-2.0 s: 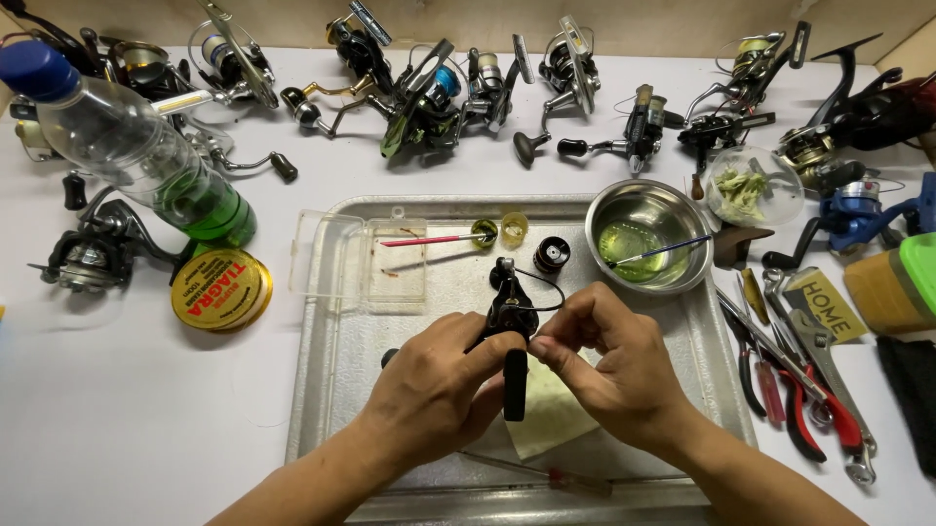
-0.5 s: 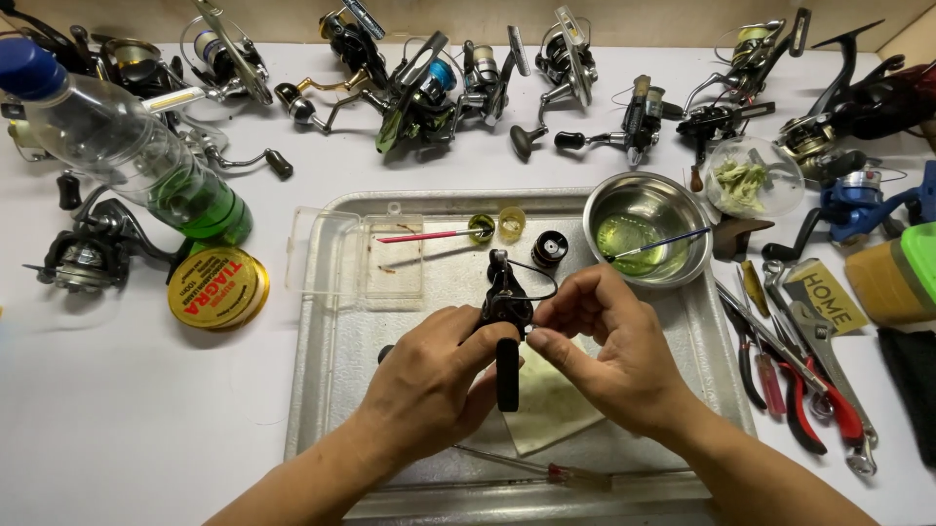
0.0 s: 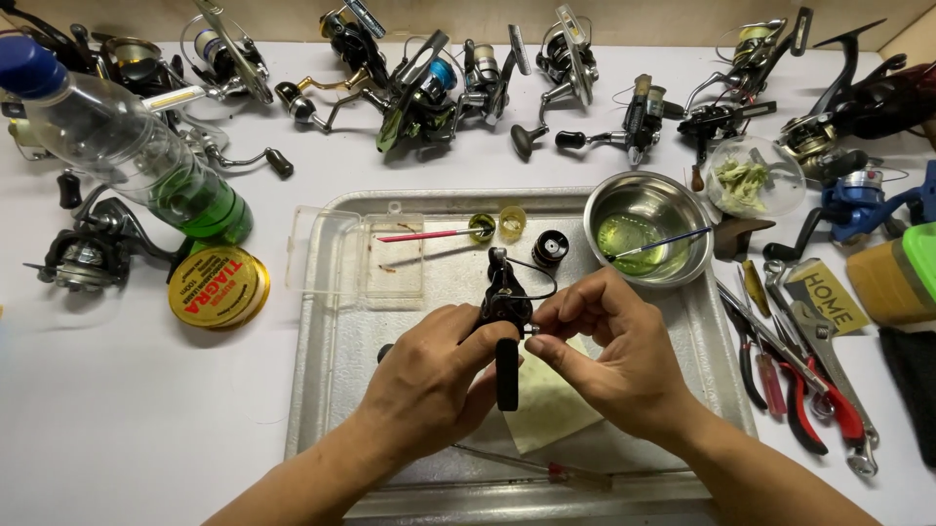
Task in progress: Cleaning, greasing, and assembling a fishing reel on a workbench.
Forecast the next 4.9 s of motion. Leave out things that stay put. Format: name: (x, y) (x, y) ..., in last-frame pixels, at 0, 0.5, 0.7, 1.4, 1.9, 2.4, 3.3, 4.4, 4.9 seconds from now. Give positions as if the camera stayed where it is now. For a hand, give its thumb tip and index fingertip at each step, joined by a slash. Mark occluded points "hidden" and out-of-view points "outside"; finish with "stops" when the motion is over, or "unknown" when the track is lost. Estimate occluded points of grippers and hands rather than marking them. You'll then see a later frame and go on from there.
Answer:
right hand: (532, 344)/(565, 323) (530, 337)/(537, 336) (539, 323)/(546, 354) (533, 334)/(540, 349) (530, 335)/(538, 347) (523, 343)/(537, 337) (533, 330)/(539, 347) (531, 336)/(545, 350) (533, 331)/(545, 354)

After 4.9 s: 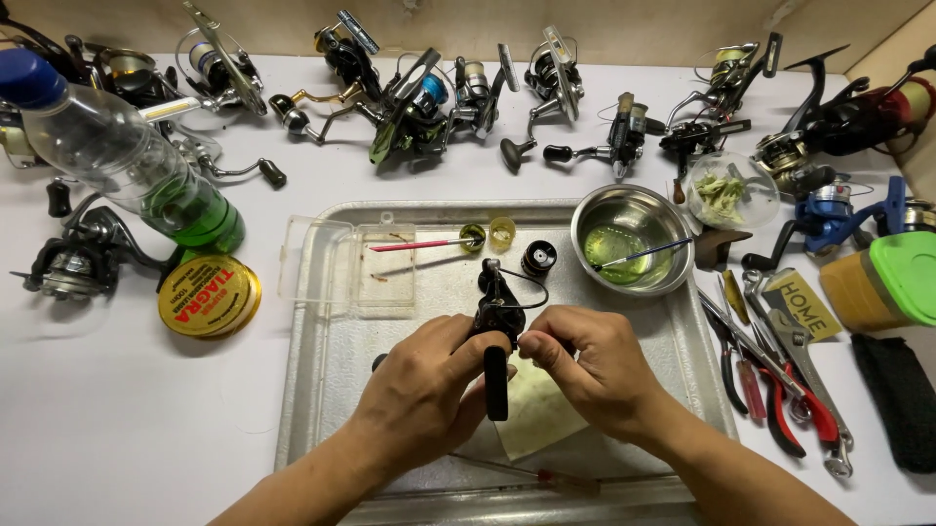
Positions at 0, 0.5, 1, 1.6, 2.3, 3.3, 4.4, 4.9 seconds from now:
right hand: (522, 338)/(533, 361) (518, 346)/(522, 337) (520, 338)/(530, 356) (515, 348)/(525, 334) (519, 346)/(524, 332) (522, 348)/(524, 331) (518, 354)/(523, 319) (532, 354)/(538, 332)

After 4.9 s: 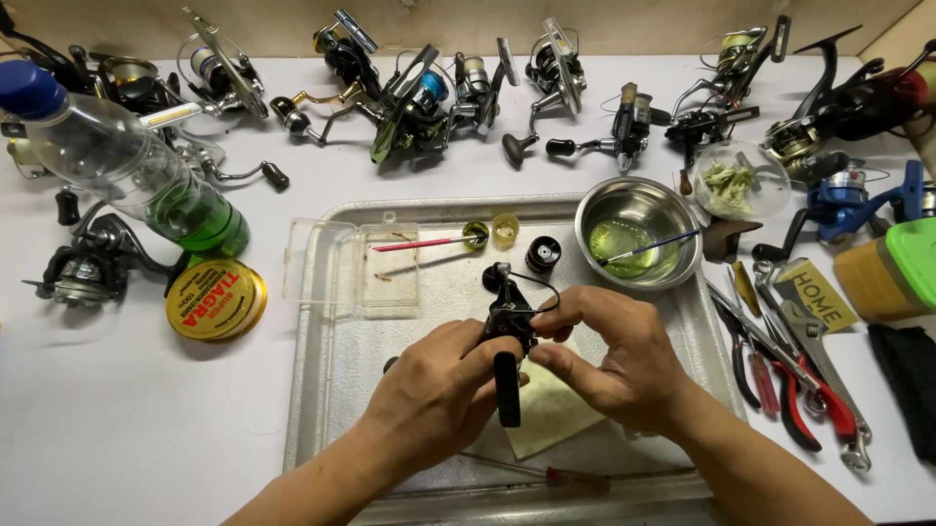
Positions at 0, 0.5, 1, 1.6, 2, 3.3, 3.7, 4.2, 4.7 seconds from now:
left hand: (517, 376)/(514, 354) (511, 378)/(515, 355) (510, 379)/(518, 356) (510, 380)/(518, 358) (509, 377)/(520, 354) (508, 361)/(503, 342) stops
right hand: (536, 352)/(542, 329) (535, 355)/(545, 331) (532, 370)/(552, 338) (538, 361)/(551, 339) (546, 343)/(543, 331) (523, 335)/(519, 329) (526, 342)/(524, 335) (518, 343)/(527, 333) (522, 330)/(531, 349)

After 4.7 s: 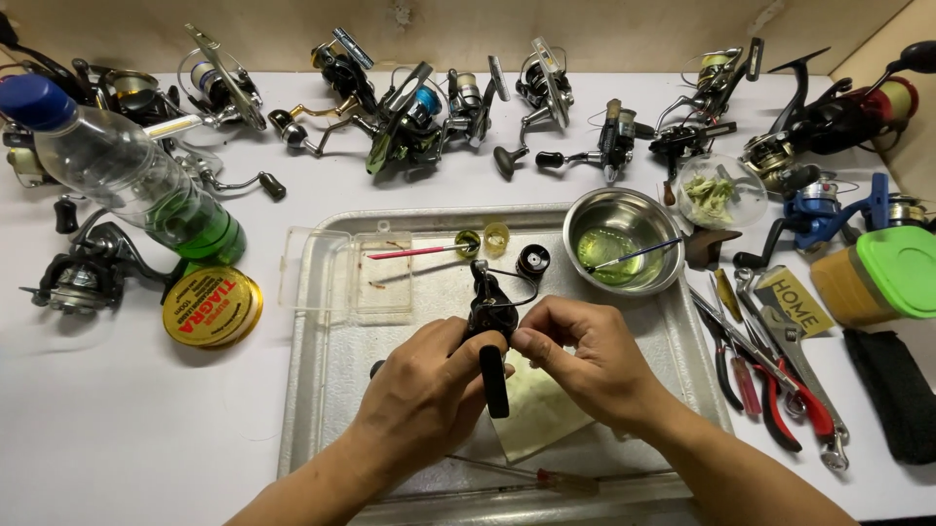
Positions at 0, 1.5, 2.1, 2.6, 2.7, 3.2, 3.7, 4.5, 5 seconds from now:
black spinning reel body: (493, 319) (490, 321) (489, 319) (491, 321) (493, 321) (492, 321) (488, 316) (488, 319) (461, 314)
left hand: (497, 367)/(497, 349) (494, 363)/(494, 348) (498, 364)/(494, 349) (491, 363)/(498, 348) (498, 366)/(499, 354) (496, 362)/(502, 350) (496, 361)/(497, 348) (497, 362)/(499, 348) (469, 346)/(443, 314)
right hand: (513, 334)/(522, 353) (512, 343)/(513, 337) (509, 346)/(511, 328) (511, 349)/(513, 330) (516, 341)/(520, 339) (513, 336)/(516, 340) (510, 338)/(519, 350) (510, 338)/(512, 332) (626, 368)/(621, 356)

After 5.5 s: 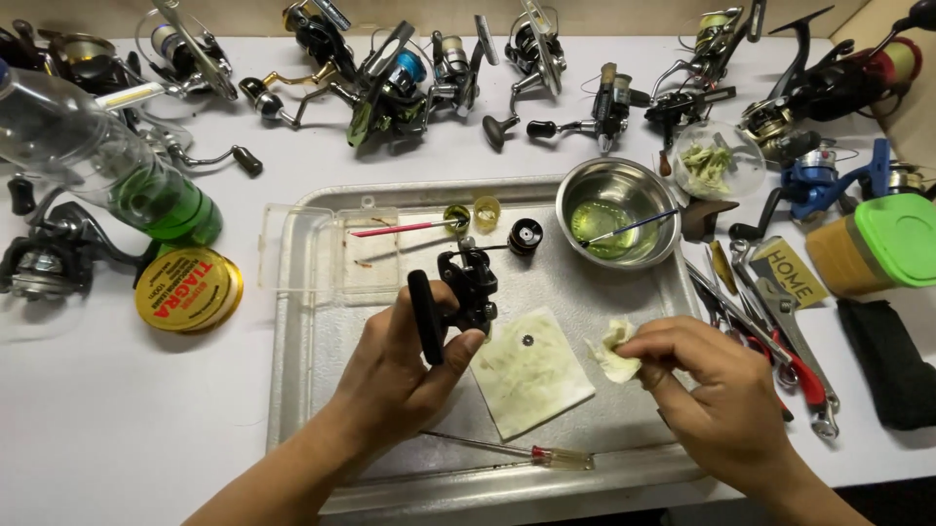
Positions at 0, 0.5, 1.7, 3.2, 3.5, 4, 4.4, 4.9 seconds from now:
black spinning reel body: (465, 295) (487, 310) (487, 316) (510, 320) (505, 315) (548, 313) (523, 351) (544, 349)
crumpled stained tissue: (616, 352) (522, 333) (534, 332) hidden hidden hidden (613, 366) (613, 366)
left hand: (474, 339)/(453, 306) (492, 342)/(498, 354) (500, 370)/(491, 352) (510, 380)/(498, 340) (504, 360)/(492, 348) (506, 422)/(481, 422) (425, 358)/(408, 352) (439, 381)/(420, 369)
right hand: (638, 360)/(620, 354) (520, 325)/(523, 330) (519, 333)/(521, 349) (546, 400)/(523, 327) (556, 389)/(519, 360) (622, 378)/(597, 386) (568, 453)/(557, 456) (597, 451)/(581, 449)

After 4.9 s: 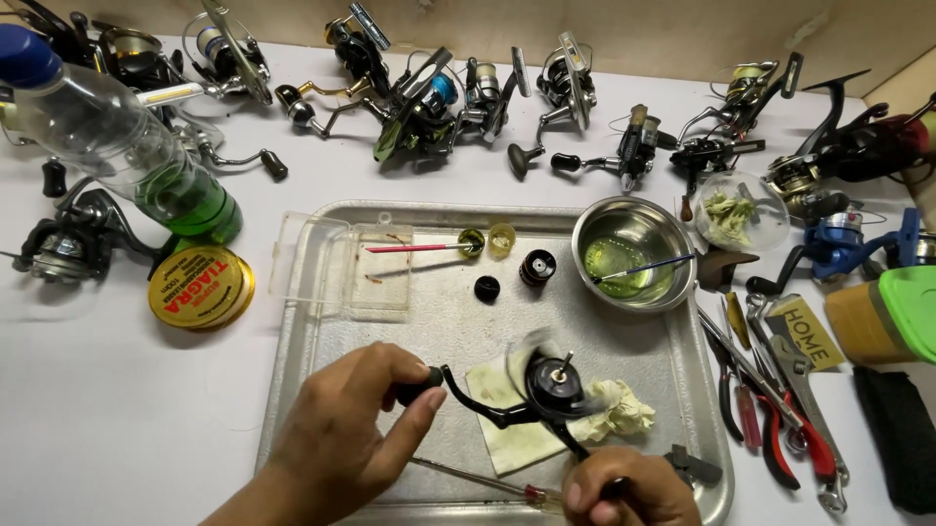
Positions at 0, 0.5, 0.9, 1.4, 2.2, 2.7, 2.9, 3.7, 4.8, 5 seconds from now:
black spinning reel body: (553, 390) (581, 398) (561, 384) (476, 398) (453, 328) (470, 344) (475, 349) (466, 346) (461, 342) (459, 341)
black and gold reel spool: (537, 269) (537, 269) (537, 269) (537, 269) (534, 262) (559, 293) (545, 311) (498, 325) stops
left hand: (443, 410)/(425, 396) (470, 455)/(456, 438) (468, 426)/(443, 413) (473, 428)/(513, 366) (461, 337)/(455, 310) (474, 363)/(457, 328) (481, 368)/(463, 335) (478, 362)/(461, 332) (471, 362)/(464, 320) (472, 363)/(463, 317)
right hand: (599, 505)/(581, 499) (627, 521)/(614, 515) (620, 494)/(599, 485) (547, 500)/(515, 494) (528, 278)/(545, 252) (572, 317)/(561, 277) (562, 332)/(548, 294) (518, 342)/(494, 312) (500, 359)/(489, 317) (504, 351)/(489, 318)

